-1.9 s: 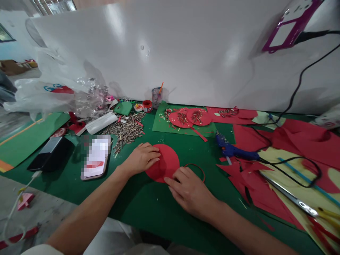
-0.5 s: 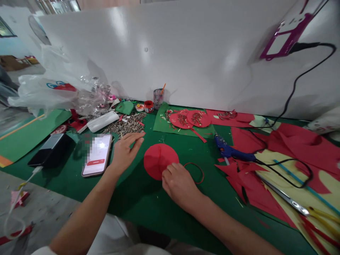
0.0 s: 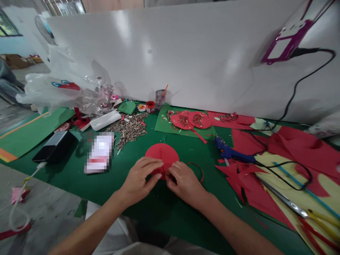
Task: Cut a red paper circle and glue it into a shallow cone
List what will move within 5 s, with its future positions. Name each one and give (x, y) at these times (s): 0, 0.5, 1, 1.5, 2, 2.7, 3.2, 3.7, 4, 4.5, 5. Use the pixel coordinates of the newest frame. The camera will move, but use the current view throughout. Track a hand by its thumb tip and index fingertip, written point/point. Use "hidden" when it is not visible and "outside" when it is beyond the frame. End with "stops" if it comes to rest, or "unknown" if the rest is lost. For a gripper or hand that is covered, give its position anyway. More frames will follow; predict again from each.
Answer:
scissors with red and yellow handles: (304, 214) (304, 214) (304, 214) (307, 218) (315, 234) (180, 189) (181, 190) (179, 192) (181, 192) (177, 187) (175, 187)
thin red paper strip: (164, 170) (177, 168) (180, 166) (172, 159) (172, 158) (167, 147) (167, 147) (169, 149) (170, 150) (169, 151) (167, 153)
left hand: (158, 173)/(163, 166) (173, 168)/(177, 172) (174, 162)/(175, 164) (169, 154)/(165, 156) (169, 149)/(166, 153) (165, 145)/(165, 146) (167, 147)/(166, 147) (169, 149)/(168, 149) (169, 150)/(168, 150) (169, 151)/(168, 142) (168, 153)/(173, 148)
right hand: (170, 175)/(168, 179) (177, 171)/(176, 173) (210, 167)/(207, 167) (327, 238)/(311, 213) outside/(294, 244) (181, 191)/(177, 187) (178, 194)/(179, 191) (177, 205)/(174, 190) (179, 205)/(175, 188) (173, 196)/(172, 183) (173, 194)/(171, 186)

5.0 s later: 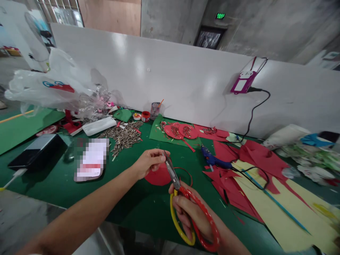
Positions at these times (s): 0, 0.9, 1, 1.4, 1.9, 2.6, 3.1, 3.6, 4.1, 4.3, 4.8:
scissors with red and yellow handles: (177, 186) (181, 185) (181, 185) (184, 181) (214, 190) (215, 220) (203, 190) stops
thin red paper strip: (165, 158) (167, 160) (168, 161) (170, 163) (165, 153) (165, 153) (166, 153) (162, 153) (170, 153) (174, 160) (169, 165)
curled red paper strip offcut: (187, 172) (187, 172) (187, 172) (189, 176) (191, 182) hidden hidden hidden hidden hidden hidden
left hand: (167, 158)/(169, 154) (170, 160)/(166, 170) (170, 162)/(165, 170) (172, 166)/(161, 173) (167, 155)/(164, 162) (266, 135)/(261, 139) (166, 137)/(174, 142) (160, 140)/(161, 142) (162, 150)/(163, 150) (167, 160)/(166, 160) (170, 165)/(168, 165)
right hand: (173, 195)/(169, 189) (175, 195)/(171, 187) (175, 196)/(170, 188) (180, 190)/(176, 186) (215, 195)/(210, 184) (210, 228)/(208, 213) (200, 189)/(197, 175) (164, 159)/(164, 167) (181, 153)/(181, 156) (187, 152)/(186, 157) (166, 164)/(170, 161)

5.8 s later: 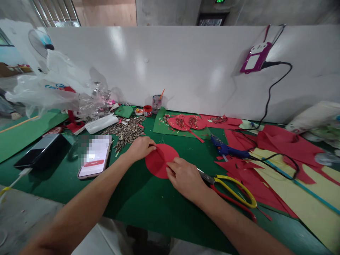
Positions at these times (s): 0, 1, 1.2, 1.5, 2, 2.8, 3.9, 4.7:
thin red paper strip: (162, 157) (159, 161) (160, 160) (160, 162) stops
left hand: (154, 146)/(156, 147) (156, 151)/(160, 151) (156, 153)/(160, 152) (157, 152)/(160, 152) (158, 154)/(160, 153) (159, 154)/(162, 151) (158, 155)/(161, 152) (155, 140)/(158, 138)
right hand: (169, 168)/(168, 171) (163, 174)/(160, 167) (164, 174)/(160, 170) (168, 171)/(161, 170) (163, 175)/(161, 173) (166, 174)/(160, 172) (169, 184)/(160, 176) (179, 212)/(172, 216)

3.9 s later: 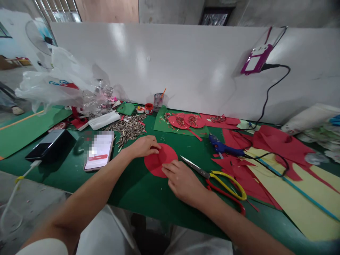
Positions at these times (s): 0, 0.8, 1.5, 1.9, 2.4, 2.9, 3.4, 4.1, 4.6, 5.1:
left hand: (158, 151)/(161, 149) (156, 138)/(159, 136) (151, 139)/(159, 140) (156, 148)/(162, 152) (152, 149)/(159, 152) (155, 153)/(161, 156) (154, 153)/(162, 156) (153, 153)/(162, 156) (146, 144)/(156, 147) (152, 151)/(162, 153)
right hand: (168, 177)/(160, 170) (177, 202)/(171, 205) (168, 209)/(167, 211) (175, 207)/(165, 201) (173, 192)/(164, 178) (171, 190)/(163, 177) (170, 191)/(161, 179) (171, 187)/(163, 179) stops

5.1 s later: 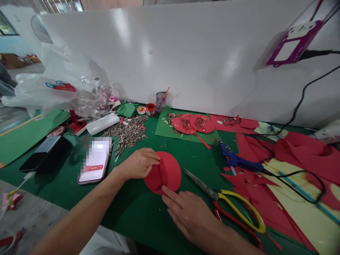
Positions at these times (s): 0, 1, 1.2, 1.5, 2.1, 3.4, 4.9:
thin red paper strip: (160, 174) (154, 183) (154, 183) (154, 183) (154, 183) (158, 187) (155, 187)
left hand: (150, 163)/(161, 166) (141, 152)/(152, 153) (143, 156)/(153, 160) (139, 150)/(149, 147) (140, 149)/(150, 145) (153, 192)/(160, 183) (119, 172)/(128, 176)
right hand: (171, 209)/(160, 199) (167, 220)/(159, 204) (169, 219)/(159, 203) (170, 216)/(161, 206) (171, 214)/(162, 205) (166, 218)/(158, 205) (179, 217)/(173, 219)

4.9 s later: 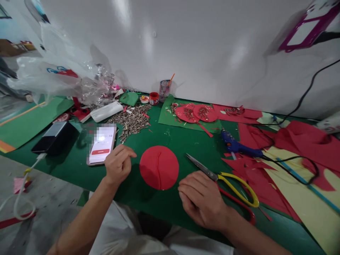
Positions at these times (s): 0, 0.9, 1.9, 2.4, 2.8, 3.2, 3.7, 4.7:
thin red paper strip: (158, 169) (158, 169) (164, 161) (161, 156) (152, 144) (153, 144) (160, 158) (158, 160)
left hand: (127, 154)/(135, 158) (133, 175)/(137, 172) (157, 172)/(161, 168) (161, 154)/(159, 156) (157, 134)/(154, 137) (158, 132)/(154, 134) (166, 151)/(165, 149) (156, 147)/(160, 148)
right hand: (183, 192)/(178, 194) (176, 189)/(171, 182) (176, 189)/(170, 182) (186, 174)/(180, 167) (169, 159)/(169, 147) (177, 151)/(175, 144) (176, 171)/(167, 166) (177, 174)/(169, 169)

